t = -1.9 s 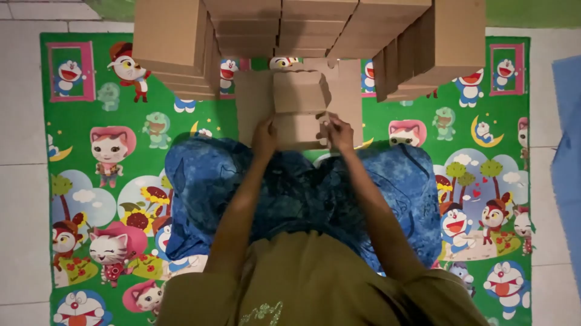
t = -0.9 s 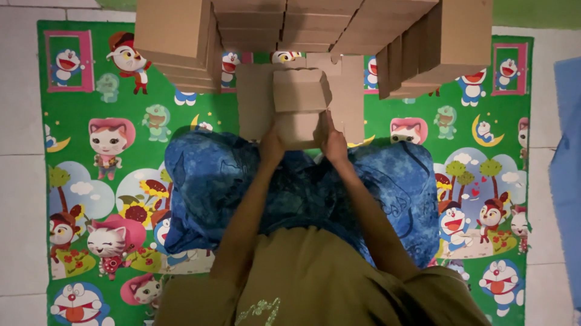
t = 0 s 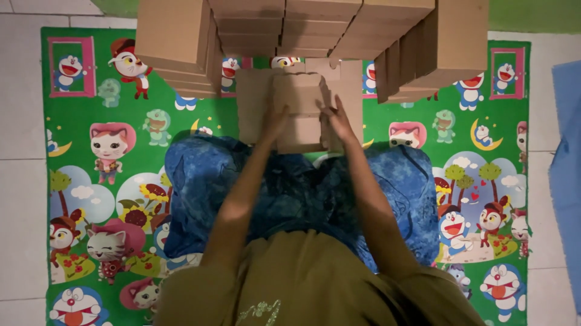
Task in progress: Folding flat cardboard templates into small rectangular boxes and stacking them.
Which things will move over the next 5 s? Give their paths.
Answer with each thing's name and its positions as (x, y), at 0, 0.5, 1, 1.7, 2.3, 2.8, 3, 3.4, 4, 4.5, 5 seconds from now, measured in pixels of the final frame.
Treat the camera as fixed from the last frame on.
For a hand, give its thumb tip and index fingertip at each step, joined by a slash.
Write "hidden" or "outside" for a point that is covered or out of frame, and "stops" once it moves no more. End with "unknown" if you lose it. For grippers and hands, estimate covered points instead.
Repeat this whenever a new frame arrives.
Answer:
small brown cardboard box: (300, 114) (303, 113) (305, 114) (304, 126) (304, 126) (306, 128) (306, 127) (303, 130) (302, 133) (304, 139) (300, 140)
left hand: (287, 104)/(270, 95) (284, 100)/(270, 100) (278, 99)/(278, 80) (281, 144)/(283, 127) (285, 142)/(275, 136) (288, 144)/(277, 138) (286, 144)/(276, 139) (281, 147)/(274, 142) (283, 147)/(277, 134) (285, 147)/(285, 150) (283, 143)/(280, 133)
right hand: (319, 105)/(334, 93) (325, 101)/(337, 87) (338, 105)/(335, 80) (333, 144)/(330, 126) (329, 139)/(332, 133) (330, 142)/(334, 136) (330, 141)/(333, 137) (327, 143)/(332, 138) (321, 147)/(327, 143) (327, 152)/(327, 148) (324, 156)/(326, 151)

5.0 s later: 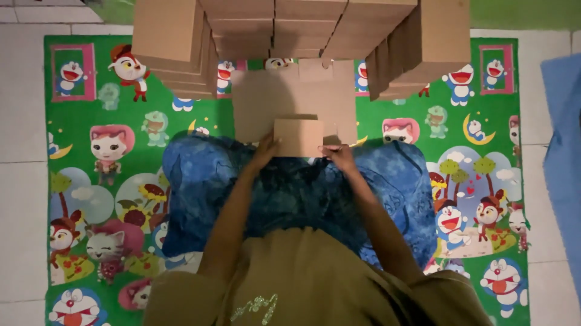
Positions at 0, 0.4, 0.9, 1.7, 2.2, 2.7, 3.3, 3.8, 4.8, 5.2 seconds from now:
small brown cardboard box: (299, 138) (298, 139) (298, 139) outside outside outside outside stops
flat brown cardboard box template: (294, 105) (294, 105) (294, 105) (294, 105) (294, 105) (294, 105) (294, 105) (294, 105) (306, 116) (304, 111)
left hand: (282, 137)/(278, 129) (282, 134)/(270, 128) (280, 134)/(271, 124) (239, 135)/(249, 126) (235, 159)/(245, 151) (235, 148)/(223, 135) (230, 89)/(169, 91) (240, 102)/(180, 100) (270, 131)/(262, 112) (324, 152)/(314, 127)
right hand: (322, 150)/(324, 146) (321, 149)/(322, 146) (315, 151)/(320, 143) outside outside outside (328, 153)/(338, 132) (327, 151)/(338, 128) (350, 140)/(349, 138) (366, 124)/(374, 126)

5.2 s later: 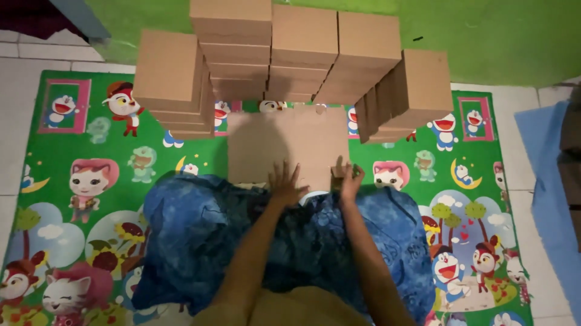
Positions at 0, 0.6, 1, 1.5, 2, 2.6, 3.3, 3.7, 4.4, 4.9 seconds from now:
flat brown cardboard box template: (289, 149) (282, 144) (281, 142) (285, 134) (286, 137) (291, 145) (273, 148) (262, 146) (268, 136) (261, 138)
left hand: (310, 189)/(299, 164) (301, 174)/(298, 158) (312, 183)/(297, 161) (311, 184)/(299, 158) (308, 178)/(298, 161) (308, 176)/(306, 160) (283, 154)/(278, 147) (267, 182)/(273, 156) (271, 166)/(273, 148) (263, 173)/(262, 147)
right hand: (350, 162)/(357, 164) (311, 174)/(316, 169) (320, 161)/(316, 146) (322, 110)/(320, 104) (322, 141)/(319, 131) (335, 164)/(341, 155) (273, 173)/(279, 154) (286, 175)/(278, 157) (279, 110)/(273, 102) (283, 178)/(271, 167)

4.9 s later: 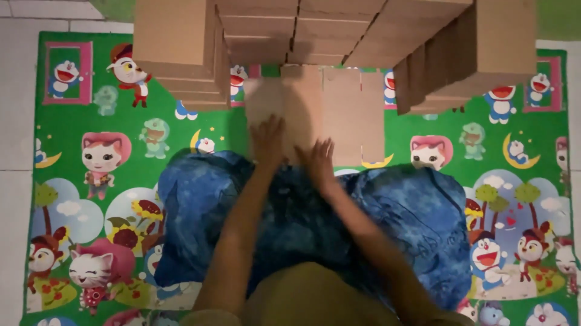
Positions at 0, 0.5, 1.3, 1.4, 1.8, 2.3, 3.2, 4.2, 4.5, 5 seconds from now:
flat brown cardboard box template: (286, 116) (291, 112) (302, 116) (305, 113) (301, 111) (298, 115) (301, 110) stops
left hand: (282, 149)/(282, 121) (291, 157)/(281, 118) (310, 154)/(311, 135) (288, 142)/(275, 124) (267, 138)/(241, 125) (272, 141)/(251, 123) (316, 151)/(311, 148) (319, 157)/(317, 141) (323, 160)/(318, 139) (315, 147)/(319, 135)
right hand: (305, 156)/(292, 143) (306, 170)/(297, 164) (338, 136)/(353, 104) (345, 139)/(357, 104) (347, 136)/(352, 113) (348, 126)/(353, 109) (341, 141)/(354, 108) (340, 143)/(352, 110) (342, 142)/(353, 112) (355, 137)/(371, 117)

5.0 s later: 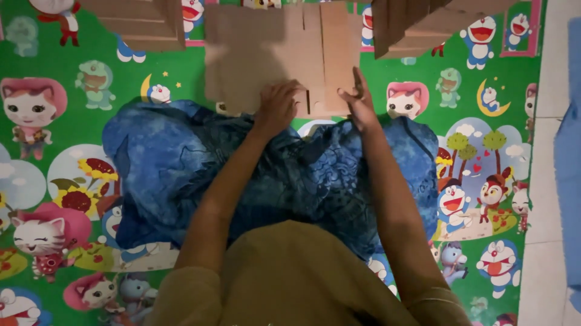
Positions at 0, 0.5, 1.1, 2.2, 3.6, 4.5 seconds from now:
flat brown cardboard box template: (277, 59) (281, 57) (279, 60) (276, 59) (290, 59) (296, 60)
left hand: (298, 103)/(301, 89) (304, 119)/(295, 115) (228, 91)/(211, 72) (220, 84)/(210, 65) (259, 62)/(242, 19) (251, 39)/(248, 9)
right hand: (340, 92)/(357, 69) (336, 93)/(342, 75) (329, 95)/(342, 70) (317, 99)/(329, 69) (335, 81)/(335, 53) (333, 86)/(340, 50)

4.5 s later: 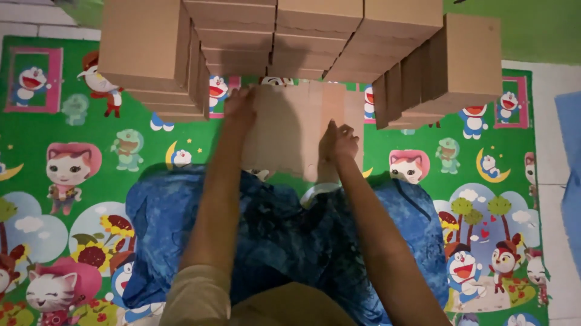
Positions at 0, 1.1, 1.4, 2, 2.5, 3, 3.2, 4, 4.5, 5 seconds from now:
flat brown cardboard box template: (294, 129) (291, 125) (292, 125) (306, 128) (309, 129) (313, 128) (314, 134) (309, 126) (316, 132) (289, 147)
left hand: (254, 111)/(252, 87) (254, 153)/(257, 139) (257, 155)/(251, 137) (296, 153)/(288, 131) (323, 161)/(316, 145) (319, 125)/(319, 105) (313, 113)/(304, 96) (304, 183)/(302, 164) (287, 177)/(287, 164) (280, 183)/(277, 170)
right hand: (328, 153)/(334, 122) (340, 145)/(342, 137) (342, 148)/(342, 143) (339, 150)/(340, 130) (327, 161)/(315, 135) (327, 162)/(321, 139) (324, 163)/(318, 140) (325, 150)/(318, 132) (329, 156)/(345, 141) (317, 182)/(342, 155)

